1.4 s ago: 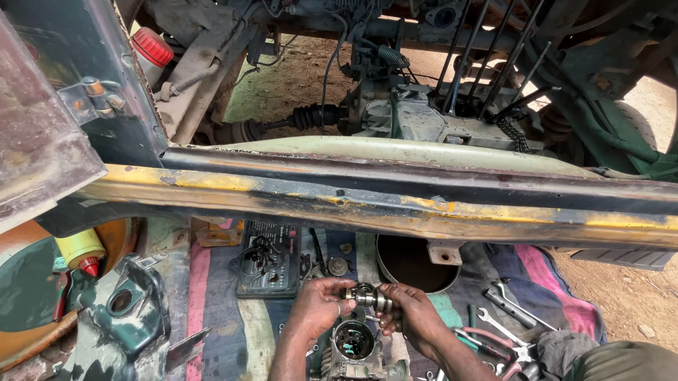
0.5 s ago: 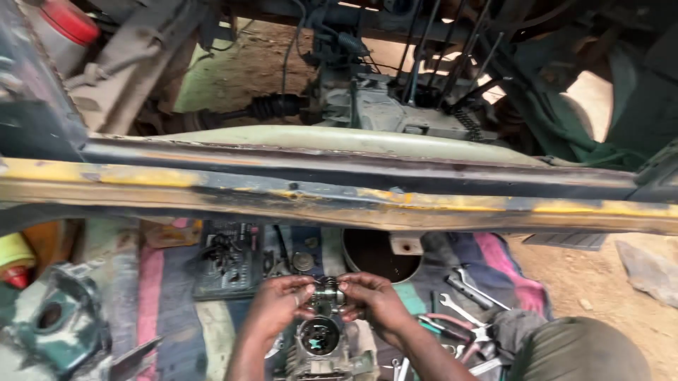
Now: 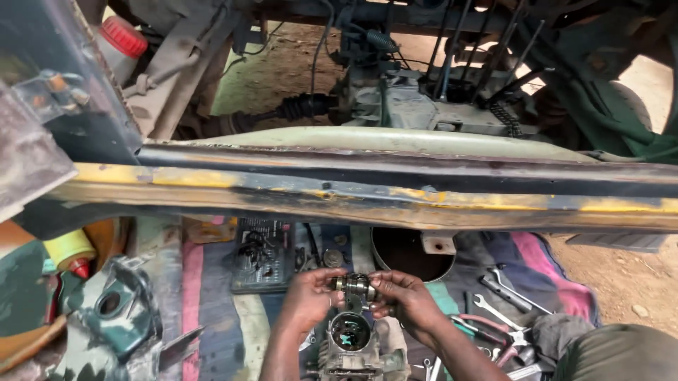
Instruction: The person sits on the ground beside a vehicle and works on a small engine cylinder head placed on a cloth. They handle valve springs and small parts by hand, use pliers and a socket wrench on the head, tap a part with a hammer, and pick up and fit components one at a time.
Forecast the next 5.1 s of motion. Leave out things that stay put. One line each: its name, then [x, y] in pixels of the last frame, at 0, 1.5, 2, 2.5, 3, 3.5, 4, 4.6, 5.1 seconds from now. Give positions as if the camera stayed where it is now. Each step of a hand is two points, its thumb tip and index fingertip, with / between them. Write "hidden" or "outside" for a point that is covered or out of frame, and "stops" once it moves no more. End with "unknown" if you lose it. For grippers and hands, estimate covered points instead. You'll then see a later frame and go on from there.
camshaft with bearing: [355, 286] [308, 296] [367, 282] [312, 297] stops
engine cylinder head: [355, 346] [355, 346] [355, 346] [355, 346] [355, 346] [355, 346] [355, 346] [352, 350] [348, 366]
grey rag: [560, 337] [560, 337] [547, 332] [560, 326] [511, 326] [426, 307] [403, 330] outside outside
left hand: [342, 299]/[346, 274] [307, 307]/[298, 276] [373, 291]/[361, 275] [418, 276]/[447, 295] [546, 343]/[530, 312] [402, 274]/[401, 269] [368, 275]/[357, 269] [331, 327]/[309, 319] [333, 371]/[322, 340]
right hand: [377, 281]/[369, 280] [393, 246]/[387, 244] [533, 295]/[560, 286] [546, 289]/[545, 294] [497, 321]/[497, 309] [418, 346]/[412, 331] [383, 356]/[377, 323] [358, 331]/[369, 327] [366, 377]/[368, 329]

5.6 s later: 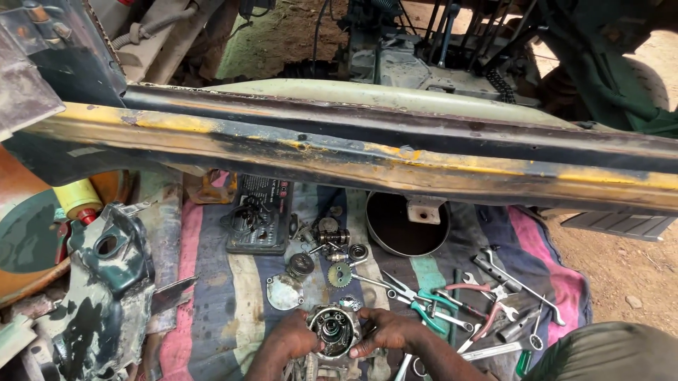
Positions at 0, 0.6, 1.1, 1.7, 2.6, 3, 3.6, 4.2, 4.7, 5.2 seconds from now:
engine cylinder head: [335, 341] [336, 321] [335, 320] [345, 317] [345, 301] stops
grey rag: [304, 368] [309, 352] [302, 350] [296, 337] hidden hidden hidden hidden hidden hidden
green-handled long-nose pliers: [422, 303] [422, 303] [422, 303] [438, 287] [389, 286] [351, 261] [330, 274] [320, 283] [327, 260] [333, 274]
left hand: [327, 349]/[303, 318] [323, 318]/[310, 323] [301, 318]/[306, 322] [317, 308]/[291, 309] [307, 275]/[299, 285] [306, 278]/[300, 290] [307, 282]/[307, 294] [308, 282]/[299, 290] stops
right hand: [353, 352]/[356, 321] [344, 311]/[357, 308] [383, 281]/[384, 279] [450, 304]/[454, 305] [402, 338]/[394, 327] [402, 308]/[382, 297] [388, 331]/[377, 311] [380, 338]/[373, 315] [400, 290]/[385, 283] [390, 326]/[376, 302]

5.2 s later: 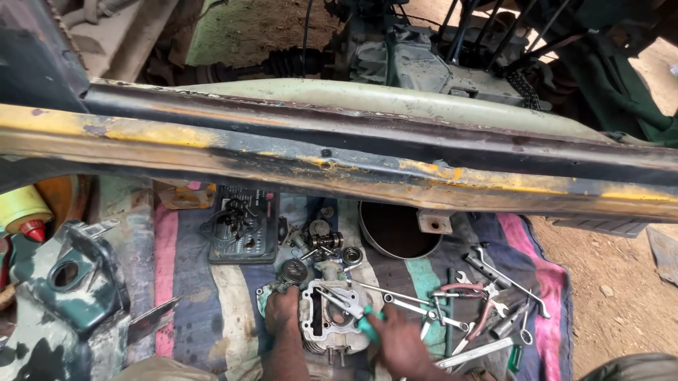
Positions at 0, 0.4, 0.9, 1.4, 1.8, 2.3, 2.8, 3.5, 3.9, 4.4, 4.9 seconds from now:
green-handled long-nose pliers: [357, 312] [373, 328] [330, 259] [399, 317] [391, 332] [387, 361] [395, 340] [383, 329] [370, 327] [374, 328] [369, 334]
left hand: [295, 288]/[282, 295] [291, 287]/[279, 295] [291, 294]/[279, 301] [294, 292]/[283, 299] [291, 292]/[281, 301] [293, 293]/[286, 303] [296, 291]/[285, 299] [324, 290]/[286, 284] [323, 281]/[288, 285] [325, 279]/[283, 283] [327, 275]/[288, 283]
right hand: [383, 339]/[368, 313] [389, 355]/[378, 316] [357, 285]/[347, 261] [428, 349]/[406, 314] [428, 361]/[407, 333] outside/[406, 370] [416, 344]/[410, 337] [415, 343]/[392, 328] [394, 357]/[382, 328] [392, 355]/[391, 338] [390, 372]/[380, 353]

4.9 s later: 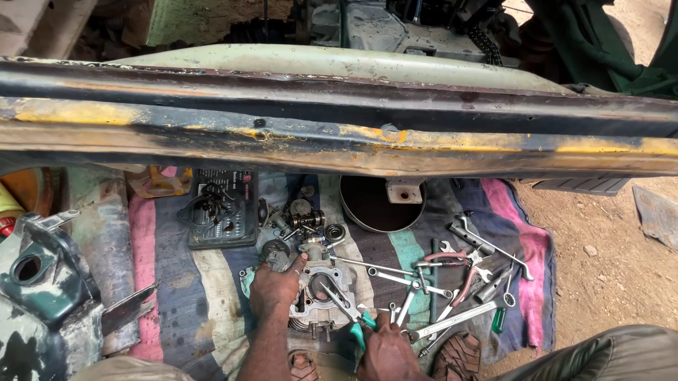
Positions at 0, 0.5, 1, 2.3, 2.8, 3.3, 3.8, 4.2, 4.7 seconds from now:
engine cylinder head: [322, 293] [320, 294] [324, 293] [328, 302] stops
left hand: [307, 258]/[270, 269] [304, 258]/[266, 273] [310, 258]/[272, 269] [321, 259]/[287, 264] [322, 261]/[290, 264] [333, 266]/[308, 268] [333, 266]/[312, 270] [326, 261]/[304, 264] [328, 261]/[293, 258]
right hand: [375, 349]/[366, 332] [380, 357]/[375, 332] [386, 333]/[372, 305] [391, 305]/[378, 303] [381, 318]/[375, 309] [371, 296]/[384, 293] [379, 304]/[388, 299] [396, 324]/[397, 323] [384, 322]/[368, 310]

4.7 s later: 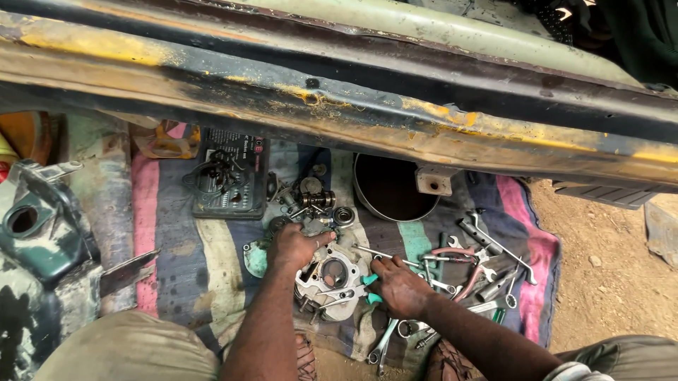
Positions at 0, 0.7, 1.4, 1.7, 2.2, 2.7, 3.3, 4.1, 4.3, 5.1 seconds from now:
engine cylinder head: [331, 282] [330, 282] [324, 288] [328, 282] [331, 289] [328, 284] [328, 293] [352, 278] [353, 288] [333, 282]
green-handled long-nose pliers: [359, 291] [357, 305] [358, 299] [359, 303] [359, 292] [359, 305] [377, 292] [401, 248] [439, 274] [439, 274]
left hand: [336, 236]/[297, 228] [331, 234]/[293, 230] [334, 241]/[302, 232] [332, 235]/[294, 230] [336, 241]/[299, 233] [332, 235]/[294, 231] [336, 244]/[300, 234] [386, 283]/[376, 265] [356, 297]/[364, 276] [323, 316]/[337, 301]
right hand: [384, 305]/[369, 290] [383, 349]/[369, 314] [381, 305]/[382, 299] [381, 328]/[367, 305] [381, 288]/[383, 287] [388, 326]/[369, 310] [414, 304]/[406, 299] [401, 261]/[406, 240] [409, 263]/[403, 247] [364, 257]/[355, 254]

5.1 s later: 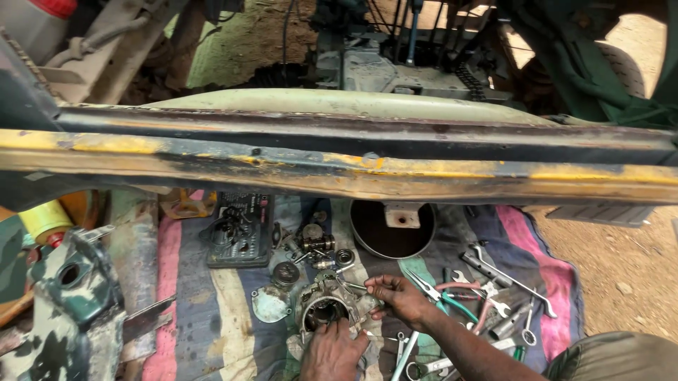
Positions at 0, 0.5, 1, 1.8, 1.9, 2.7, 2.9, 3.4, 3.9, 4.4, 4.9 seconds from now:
engine cylinder head: [333, 309] [340, 315] [349, 323] [312, 298] [320, 301] [344, 304] [349, 305] [357, 311] stops
grey rag: [367, 309] [372, 311] [393, 257] [349, 305] [356, 311] [364, 290] hidden hidden hidden hidden hidden
right hand: [372, 287]/[366, 286] [371, 301]/[367, 292] [423, 265]/[408, 250] [351, 303]/[346, 280] [349, 311]/[348, 287] [363, 287]/[367, 306] [474, 253]/[479, 251] [524, 287]/[554, 275] [505, 272]/[513, 270] [514, 272]/[516, 270] [494, 265]/[508, 263]

